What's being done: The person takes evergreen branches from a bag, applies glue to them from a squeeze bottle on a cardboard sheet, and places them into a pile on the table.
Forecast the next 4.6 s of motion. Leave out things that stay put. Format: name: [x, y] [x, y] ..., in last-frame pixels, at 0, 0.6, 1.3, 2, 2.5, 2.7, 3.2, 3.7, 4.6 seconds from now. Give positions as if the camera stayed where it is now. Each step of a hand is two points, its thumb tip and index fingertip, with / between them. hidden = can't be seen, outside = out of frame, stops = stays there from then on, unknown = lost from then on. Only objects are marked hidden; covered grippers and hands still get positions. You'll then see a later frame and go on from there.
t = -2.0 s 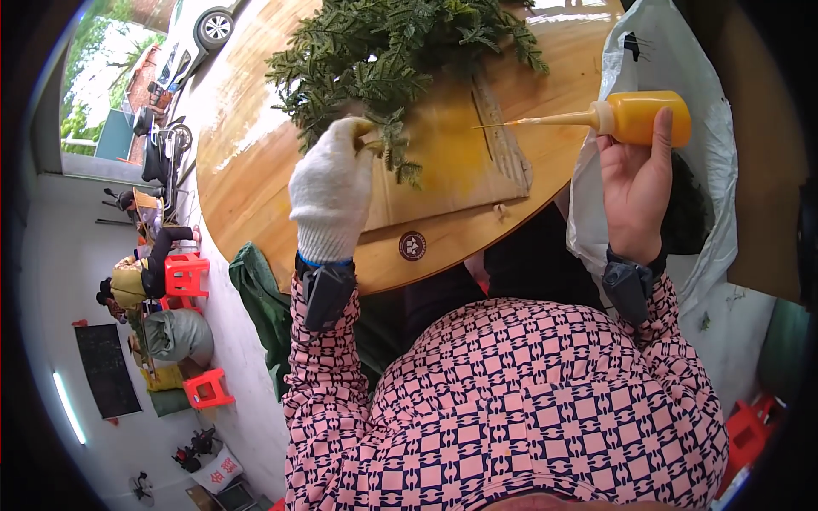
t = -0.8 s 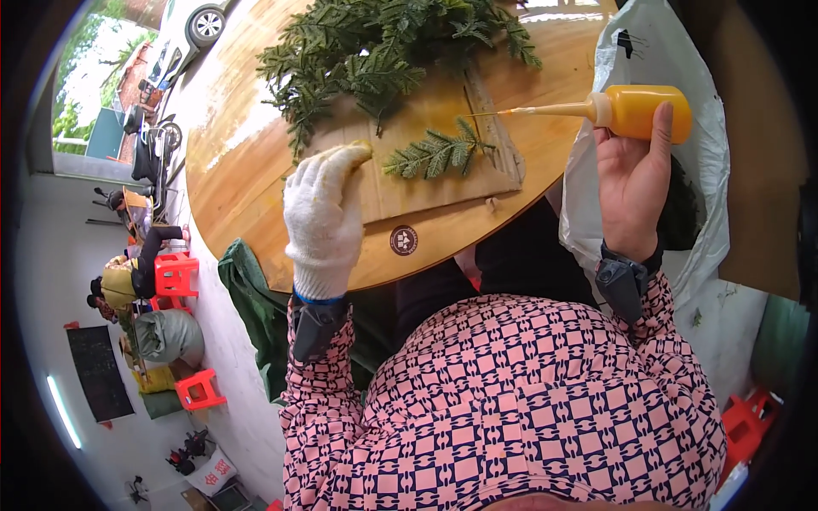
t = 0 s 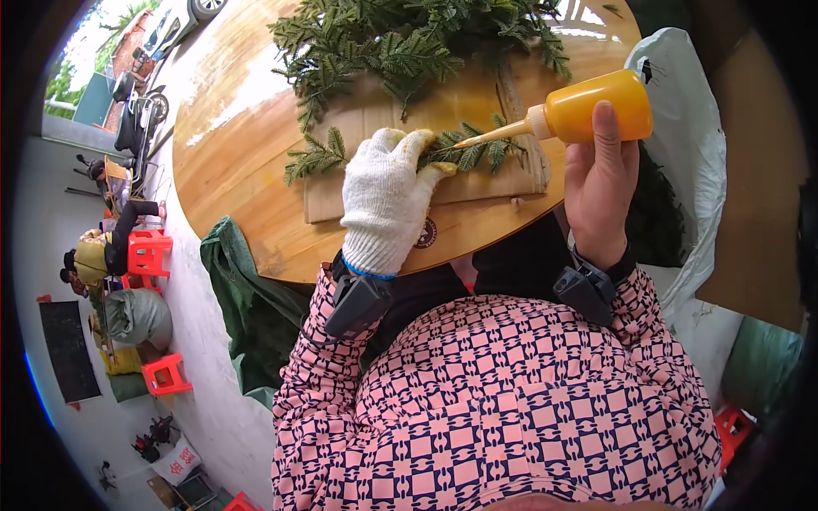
yellow glue squeeze bottle: [591, 110] [621, 116] [647, 140] [648, 159] [634, 148] stops
evergreen sprig: [470, 148] [464, 148] [464, 148] [430, 149] [296, 134] [323, 114] [287, 150] stops
left hand: [443, 166]/[427, 138] [435, 166]/[424, 140] [431, 168]/[419, 142] [387, 166]/[385, 147] [280, 144]/[266, 128] [305, 144]/[298, 131] [258, 144]/[254, 133] [423, 94]/[401, 87] [407, 100]/[388, 83]
right hand: [615, 112]/[605, 88] [640, 121]/[632, 94] [666, 145]/[655, 126] [667, 163]/[654, 143] [658, 151]/[641, 133] [658, 150]/[639, 131] [658, 149]/[638, 128] [664, 156]/[641, 133] [661, 155]/[637, 133]

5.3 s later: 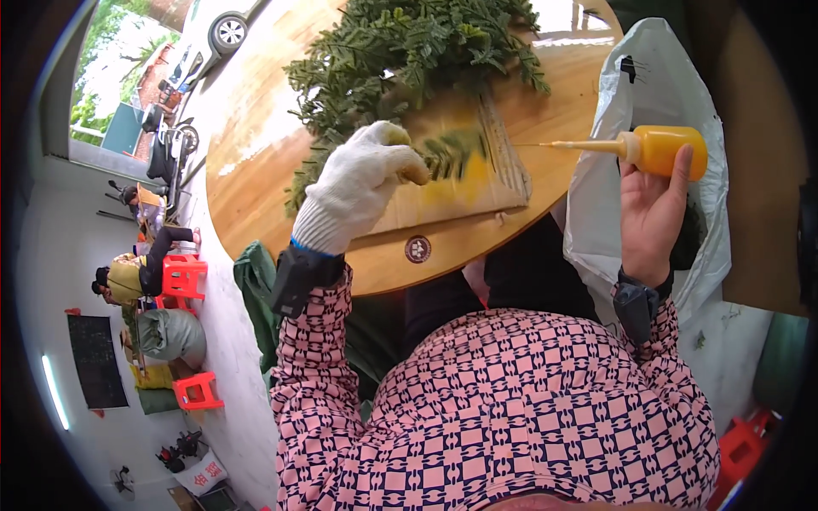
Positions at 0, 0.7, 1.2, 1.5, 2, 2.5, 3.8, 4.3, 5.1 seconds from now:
yellow glue squeeze bottle: [662, 151] [635, 133] [582, 113] [569, 104] [550, 89] [581, 87] [612, 94] [601, 121] [613, 135]
evergreen sprig: [447, 153] [452, 165] [456, 170] [461, 170] [464, 174] [458, 175] [443, 175] [326, 210] [323, 209]
left hand: [394, 161]/[407, 157] [438, 190]/[429, 155] [434, 199]/[414, 166] [439, 202]/[418, 168] [439, 205]/[421, 170] [434, 208]/[419, 173] [402, 207]/[398, 185] [291, 222]/[288, 209] [383, 133]/[374, 126]
right hand: [688, 156]/[667, 134] [662, 132]/[637, 112] [607, 106]/[590, 90] [588, 96]/[577, 80] [566, 86]/[554, 66] [598, 83]/[587, 64] [621, 87]/[612, 77] [623, 115]/[603, 101] [638, 132]/[612, 117]

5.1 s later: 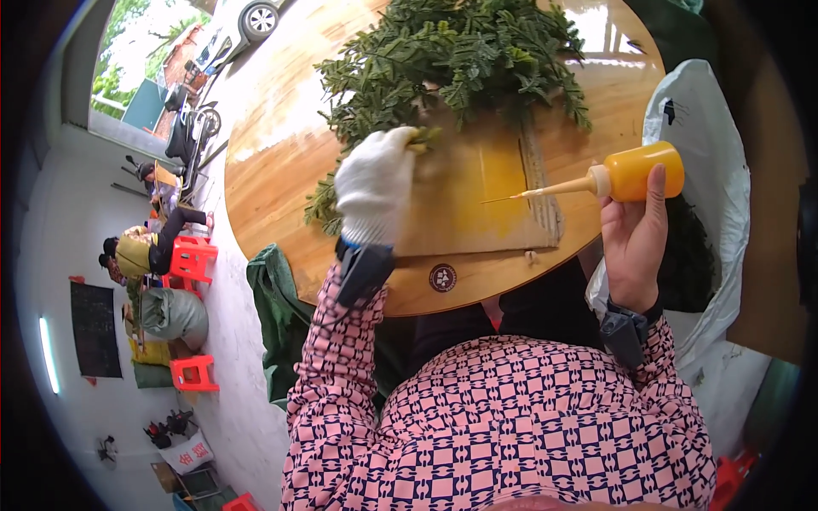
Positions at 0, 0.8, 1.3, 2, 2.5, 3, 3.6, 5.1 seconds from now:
yellow glue squeeze bottle: [639, 174] [646, 167] [636, 155] [591, 140] [597, 143] [618, 150] [643, 160] [609, 174]
evergreen sprig: [423, 138] [455, 193] [455, 193] [481, 198] [484, 197] [481, 198] [480, 197] [362, 181]
left hand: [416, 147]/[407, 138] [413, 208]/[414, 181] [437, 216]/[431, 172] [456, 223]/[447, 185] [456, 224]/[449, 187] [453, 225]/[448, 188] [450, 225]/[446, 188] [344, 198]/[331, 165]
right hand: [663, 174]/[639, 155] [672, 168]/[647, 148] [664, 155]/[641, 135] [611, 136]/[598, 119] [614, 140]/[605, 123] [636, 149]/[627, 130] [661, 161]/[652, 141] [634, 172]/[610, 148]

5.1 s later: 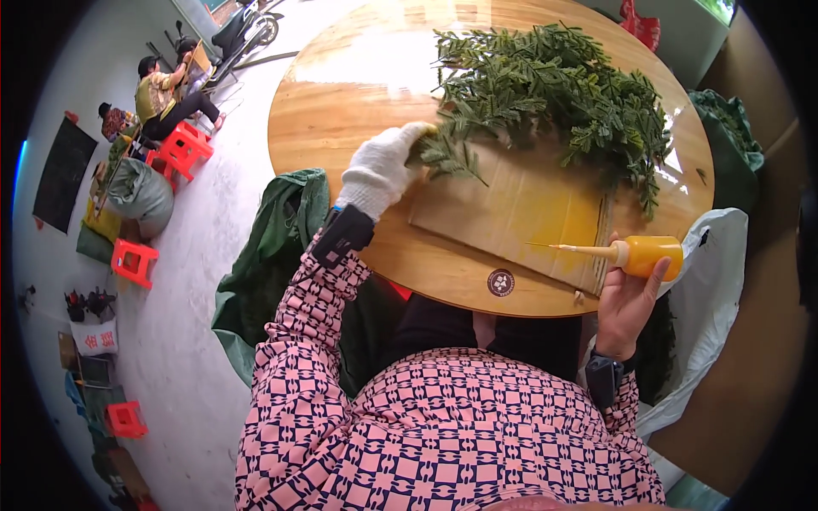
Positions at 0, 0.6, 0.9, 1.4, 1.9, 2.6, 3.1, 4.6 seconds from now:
yellow glue squeeze bottle: [648, 257] [658, 245] [669, 248] [665, 248] [641, 251] [637, 247] [637, 252] [648, 223]
evergreen sprig: hidden hidden hidden hidden hidden hidden [439, 71] [530, 207]
evergreen sprig: hidden hidden hidden hidden hidden [487, 112] [467, 156] [467, 156]
left hand: [421, 161]/[428, 126] [294, 291]/[273, 274] [342, 293]/[326, 274] [290, 292]/[275, 273] [446, 119]/[451, 110] [458, 104]/[462, 86] [436, 76]/[442, 58] [511, 226]/[515, 188]
right hand: [668, 264]/[656, 238] [677, 252]/[658, 226] [685, 253]/[667, 227] [681, 254]/[664, 227] [663, 263]/[647, 237] [659, 258]/[640, 234] [663, 262]/[642, 237] [662, 230]/[660, 210]

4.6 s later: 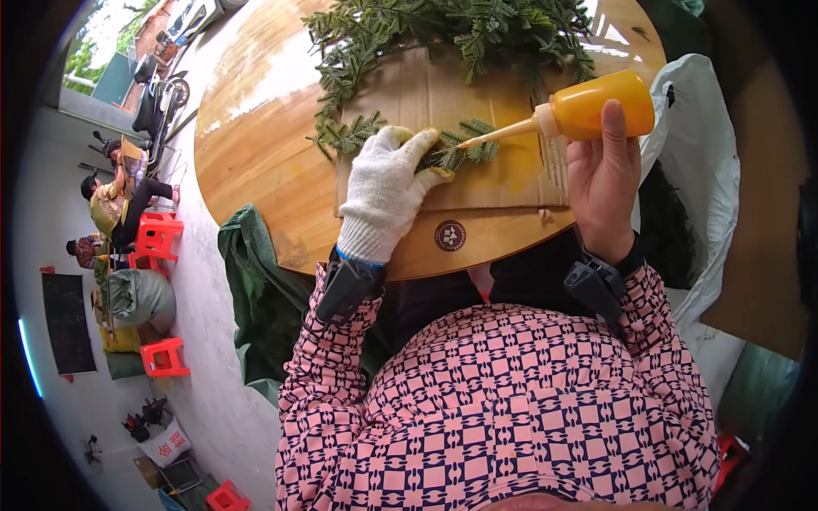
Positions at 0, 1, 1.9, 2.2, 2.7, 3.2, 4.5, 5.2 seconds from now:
yellow glue squeeze bottle: [597, 109] [611, 102] [648, 112] [647, 129] [612, 142] [610, 140] [613, 141] [635, 142]
evergreen sprig: [460, 146] [465, 150] [462, 151] [380, 138] [290, 171] stops
evergreen sprig: [353, 133] [353, 133] [353, 133] [353, 133] [353, 133] [358, 120] [418, 117] [448, 130]
left hand: [444, 176]/[430, 135] [437, 177]/[436, 142] [429, 174]/[429, 142] [362, 159]/[355, 128] [279, 176]/[258, 149] [352, 129]/[353, 111] [385, 132]/[374, 112] [420, 152]/[418, 117]
right hand: [617, 111]/[606, 88] [629, 103]/[618, 85] [667, 115]/[654, 99] [667, 128]/[646, 109] [637, 141]/[612, 119] [635, 143]/[609, 119] [647, 145]/[614, 120] [662, 145]/[632, 120]

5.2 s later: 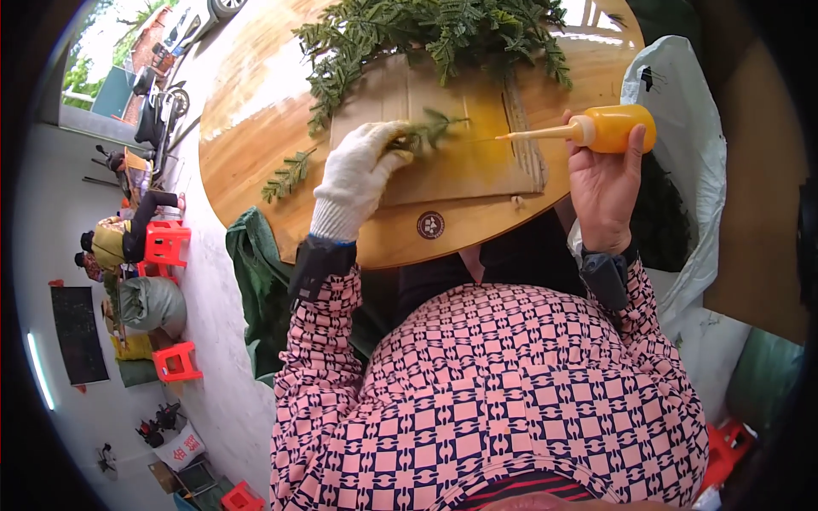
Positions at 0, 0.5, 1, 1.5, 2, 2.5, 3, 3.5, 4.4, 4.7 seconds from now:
yellow glue squeeze bottle: [615, 130] [630, 115] [640, 109] [534, 110] [528, 101] [528, 101] [586, 94] [610, 111] [616, 115] [629, 123]
evergreen sprig: [428, 132] [423, 117] [460, 142] [445, 135] [454, 137] [452, 147] [471, 140] stops
left hand: [405, 154]/[401, 121] [421, 156]/[413, 121] [436, 155]/[434, 145] [430, 148]/[419, 145] [433, 145]/[426, 139] [429, 159]/[424, 138] [457, 167]/[442, 138] stops
right hand: [642, 132]/[611, 108] [655, 116]/[628, 97] [674, 113]/[636, 88] [575, 88]/[533, 86] [565, 81]/[523, 80] [559, 84]/[518, 84] [620, 93]/[580, 75] [631, 112]/[623, 88] [628, 117]/[628, 92] [646, 126]/[640, 102]

